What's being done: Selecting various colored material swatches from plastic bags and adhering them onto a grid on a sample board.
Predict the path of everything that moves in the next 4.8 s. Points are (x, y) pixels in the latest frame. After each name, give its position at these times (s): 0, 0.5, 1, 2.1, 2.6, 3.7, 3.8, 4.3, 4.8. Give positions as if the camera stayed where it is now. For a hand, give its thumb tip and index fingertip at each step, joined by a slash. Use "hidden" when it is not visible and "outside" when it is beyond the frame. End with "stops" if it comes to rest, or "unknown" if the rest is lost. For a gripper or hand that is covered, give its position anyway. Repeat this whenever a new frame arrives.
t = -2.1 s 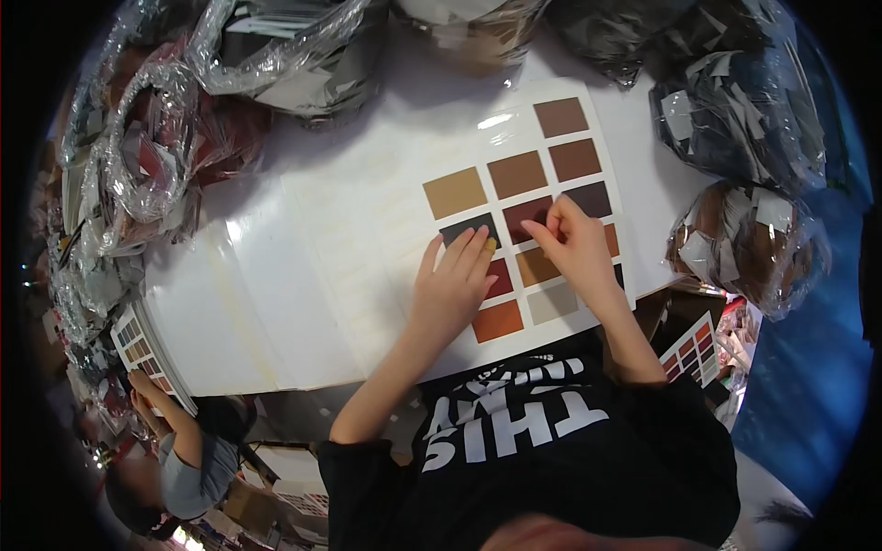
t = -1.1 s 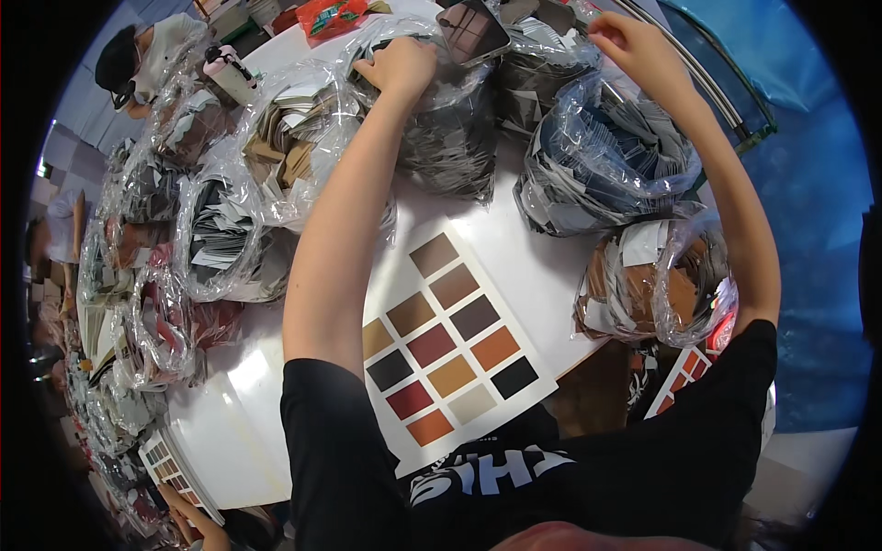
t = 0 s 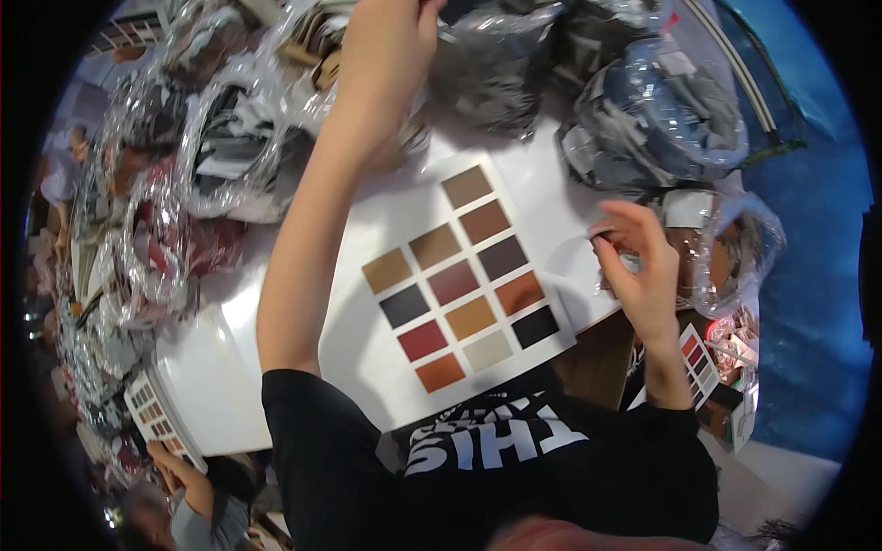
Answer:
olive-gray swatch: (593, 237) (428, 215) (426, 217) (427, 206) stops
gray-green swatch: hidden (417, 287) (419, 262) (372, 236) stops
left hand: (437, 1)/outside (410, 286)/(405, 282) (417, 264)/(412, 263) (344, 281)/(340, 262) (374, 286)/(367, 255) (560, 163)/(578, 138) (647, 122)/(665, 109) (674, 66)/(660, 57) (672, 71)/(659, 61)
right hand: (600, 240)/(603, 214) (444, 202)/(456, 205) (445, 209)/(456, 212) (399, 231)/(409, 235) (397, 230)/(408, 235) (559, 311)/(579, 314) (588, 323)/(605, 325) (668, 328)/(676, 336) (745, 266)/(748, 273)

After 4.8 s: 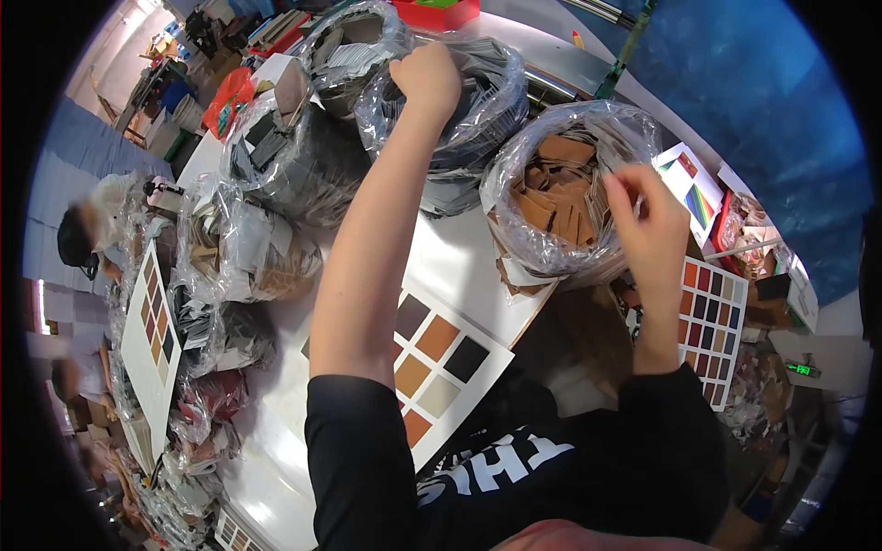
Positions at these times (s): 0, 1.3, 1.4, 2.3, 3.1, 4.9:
dark blue swatch: hidden (262, 287) (260, 363) (269, 432) (295, 421) (247, 381)
caramel brown swatch: hidden (303, 353) (220, 409) (281, 413) (312, 396) outside
left hand: (449, 60)/(436, 62) (275, 273)/(276, 257) (272, 361)/(273, 351) (336, 434)/(333, 428) (347, 426)/(343, 429) (321, 405)/(308, 388)
right hand: (605, 181)/(618, 183) (494, 252)/(476, 203) (428, 275)/(409, 253) (337, 391)/(344, 390) (339, 382)/(349, 382) (312, 361)/(319, 360)

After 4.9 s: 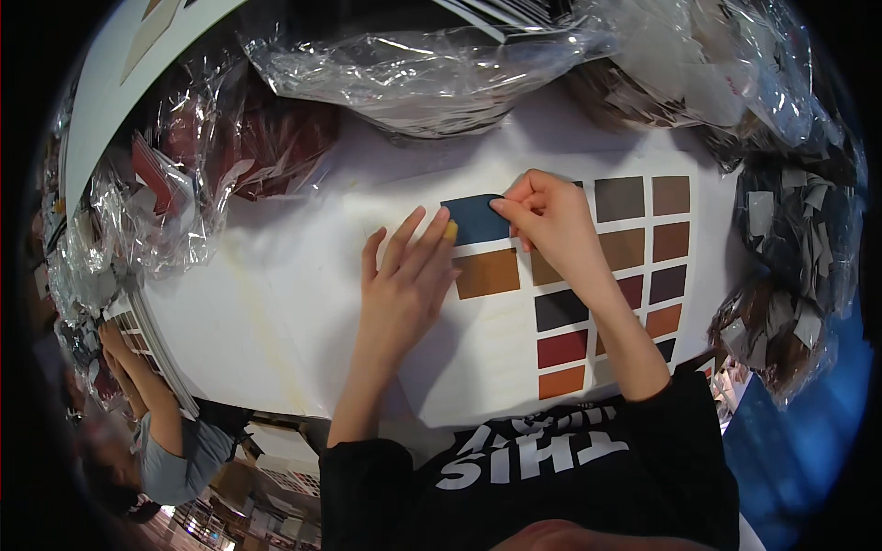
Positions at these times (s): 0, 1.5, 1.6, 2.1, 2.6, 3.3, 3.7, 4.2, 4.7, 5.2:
white sample board with swatch grid: (526, 303) (285, 301) (140, 357) stops
white sample board with swatch grid: (124, 62) (124, 62) (124, 62) outside (418, 171) (538, 260) (539, 278) stops
dark blue swatch: (475, 219) (113, 444) stops
rust orange swatch: hidden hidden hidden hidden hidden hidden hidden hidden (101, 167) (122, 140)
left hand: (447, 270)/(449, 232) (550, 436)/(557, 434) (524, 435)/(528, 435) (495, 411)/(498, 403) (316, 454)/(323, 418) (367, 367)/(357, 343) (85, 235)/(80, 218) (97, 142)/(100, 135) (93, 181)/(91, 170) (132, 148)/(119, 133)
right hand: (500, 203)/(512, 212) (392, 364)/(370, 314) (365, 346)/(333, 293) unknown

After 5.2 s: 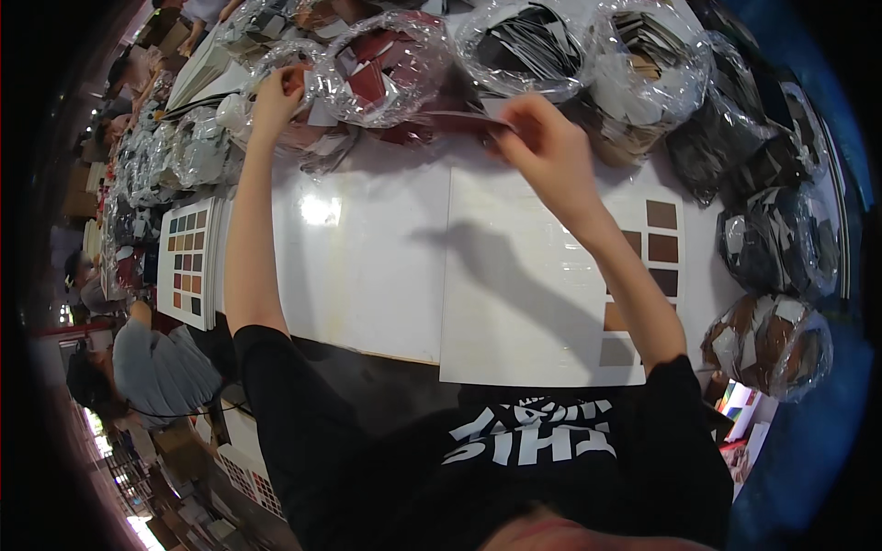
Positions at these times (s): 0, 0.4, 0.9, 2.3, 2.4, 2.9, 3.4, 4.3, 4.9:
dark red swatch: (462, 121) (609, 288) (574, 312) stops
rust orange swatch: (294, 80) (268, 81) (482, 321) (552, 358) (554, 357) (561, 362) (566, 349) stops
left hand: (298, 89)/(292, 74) (267, 82)/(262, 75) (448, 294)/(449, 299) (542, 345)/(537, 347) (542, 345)/(538, 347) (529, 366)/(536, 355) (535, 377)/(545, 355) (537, 353)/(548, 330) (477, 44)/(485, 31)
right hand: (495, 133)/(499, 123) (623, 294)/(626, 301) (590, 314)/(594, 322) (586, 320)/(590, 311) (588, 326)/(592, 308) (577, 362)/(580, 367) (583, 349)/(585, 354) (589, 337)/(610, 341) (627, 250)/(634, 250)

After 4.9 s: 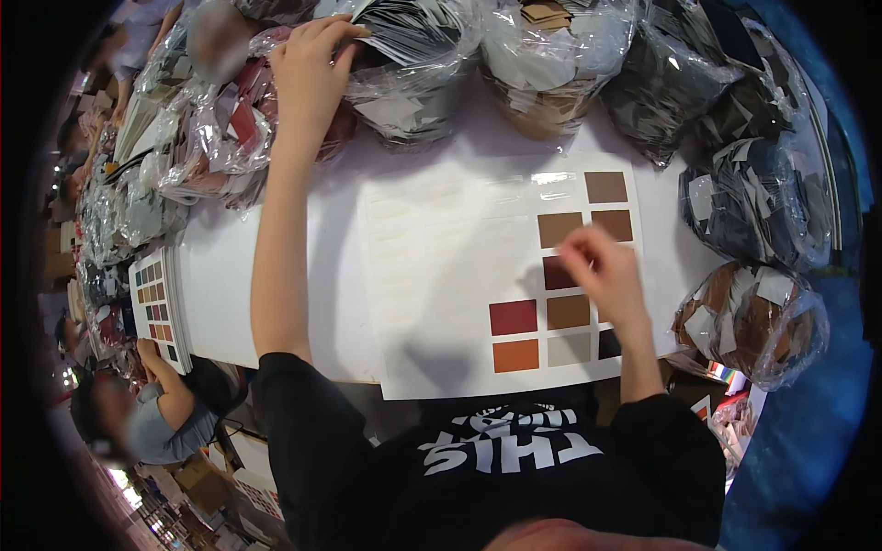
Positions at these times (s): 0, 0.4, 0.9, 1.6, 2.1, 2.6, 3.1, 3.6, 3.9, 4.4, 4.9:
charcoal black swatch: hidden (394, 76) (452, 276) (471, 294) (484, 303) (476, 302) (484, 297) (496, 280) (496, 281) (488, 287) (513, 278)
left hand: (351, 44)/(355, 28) (330, 92)/(331, 72) (418, 280)/(424, 267) (439, 295)/(450, 290) (449, 301)/(459, 297) (446, 308)/(448, 303) (473, 302)/(469, 298) (481, 284)/(477, 281) (479, 283)/(475, 281) (465, 293)/(468, 286) (461, 315)/(466, 300)
right hand: (560, 248)/(570, 246) outside outside outside (564, 4)/(567, 14) unknown

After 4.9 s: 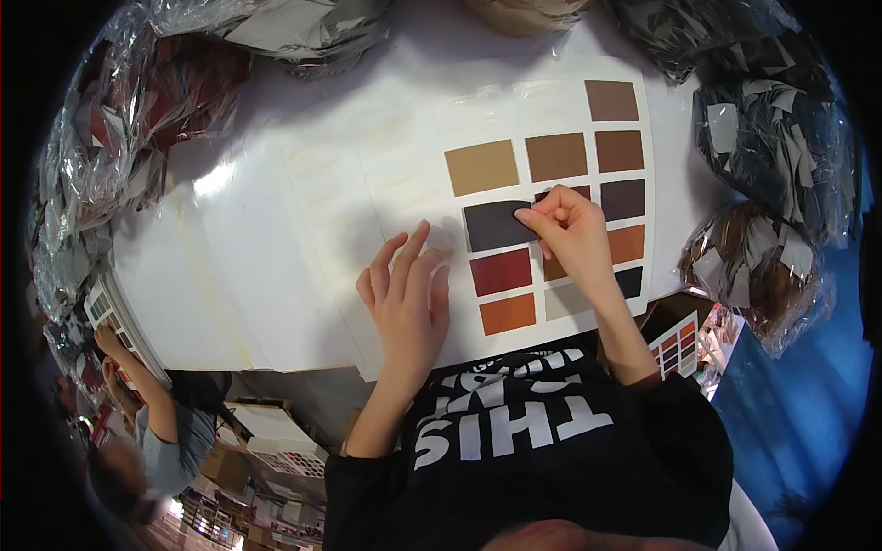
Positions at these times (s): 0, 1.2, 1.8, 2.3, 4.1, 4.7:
left hand: (435, 275)/(438, 257) (506, 269)/(508, 230) (729, 20)/(750, 13) unknown
right hand: (520, 214)/(536, 223) (547, 208)/(578, 220) (775, 277)/(782, 279) unknown

